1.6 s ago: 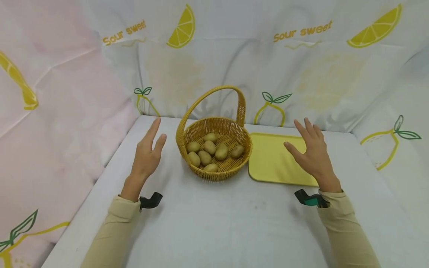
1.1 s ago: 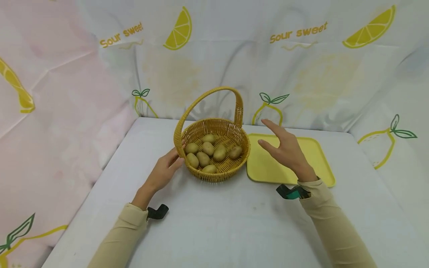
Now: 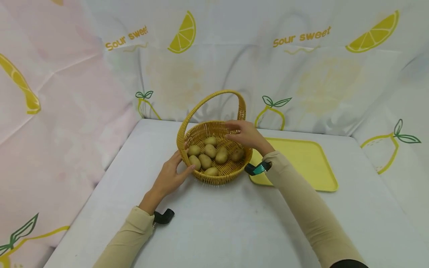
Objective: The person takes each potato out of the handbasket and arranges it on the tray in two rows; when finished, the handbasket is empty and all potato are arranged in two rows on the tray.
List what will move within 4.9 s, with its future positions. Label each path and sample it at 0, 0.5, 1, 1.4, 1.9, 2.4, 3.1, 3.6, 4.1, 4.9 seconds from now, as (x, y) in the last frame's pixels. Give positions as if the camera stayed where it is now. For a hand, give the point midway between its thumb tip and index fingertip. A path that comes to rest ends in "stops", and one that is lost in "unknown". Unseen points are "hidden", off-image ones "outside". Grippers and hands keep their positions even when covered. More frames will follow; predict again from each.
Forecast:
small brown potato: (210, 141) (210, 141) (210, 141) (210, 142) (215, 139) (218, 135) (236, 134) (252, 133) (258, 139) (257, 142)
right hand: (220, 130) (210, 131) (209, 137) (207, 141) (210, 140) (212, 136) (230, 136) (245, 134) (253, 138) (253, 142)

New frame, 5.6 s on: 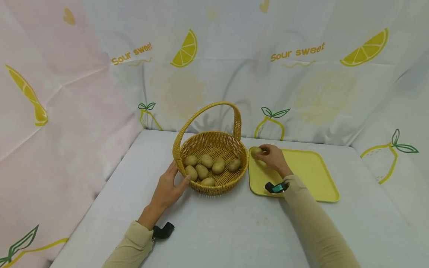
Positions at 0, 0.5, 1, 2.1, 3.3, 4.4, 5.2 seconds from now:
small brown potato: (207, 161) (207, 161) (207, 161) (207, 161) (207, 161) (207, 155) (212, 154)
right hand: (254, 152) (255, 147) (242, 139) (213, 144) (202, 161) (201, 156) (207, 155)

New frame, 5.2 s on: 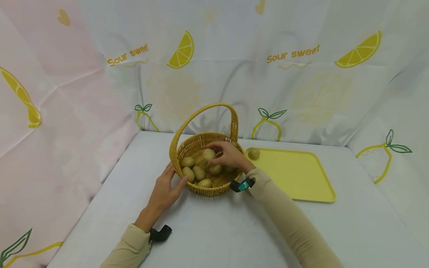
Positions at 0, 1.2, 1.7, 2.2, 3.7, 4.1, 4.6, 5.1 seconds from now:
small brown potato: (209, 155) (223, 156) (233, 155) (245, 153) (269, 153) stops
right hand: (204, 156) (218, 157) (226, 156) (240, 153) (265, 152) stops

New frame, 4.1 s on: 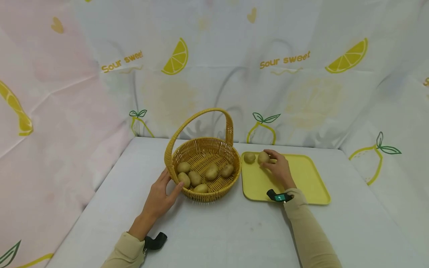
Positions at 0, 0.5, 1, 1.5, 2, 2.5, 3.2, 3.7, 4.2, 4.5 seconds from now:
right hand: (260, 158) (259, 158) (260, 158) (252, 146) (224, 146) (212, 157) (204, 165) (205, 172) (203, 170) (203, 167)

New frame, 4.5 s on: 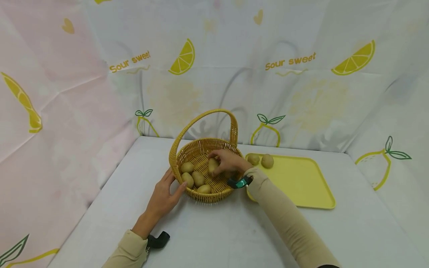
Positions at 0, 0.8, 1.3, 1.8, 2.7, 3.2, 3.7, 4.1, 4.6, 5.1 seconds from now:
small brown potato: (213, 166) (219, 157) (226, 156) (235, 153) (253, 152) (270, 152) (278, 155) (282, 158) (282, 163) (281, 163)
right hand: (206, 167) (212, 158) (220, 156) (229, 153) (248, 150) (265, 151) (274, 154) (278, 157) (277, 161) (276, 162)

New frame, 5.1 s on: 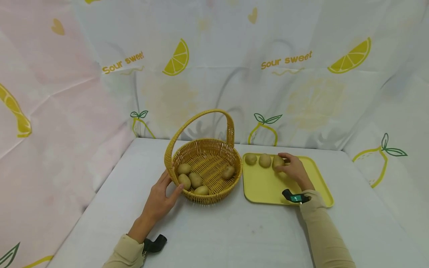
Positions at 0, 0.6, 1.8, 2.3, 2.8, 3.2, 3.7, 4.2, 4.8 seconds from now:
small brown potato: (184, 169) (184, 169) (184, 169) (184, 169) (184, 169) (183, 169) (187, 164) (190, 154) (194, 152)
right hand: (274, 161) (275, 155) (197, 153) (185, 158) (178, 165) (178, 168) (181, 165) (183, 155) (187, 152)

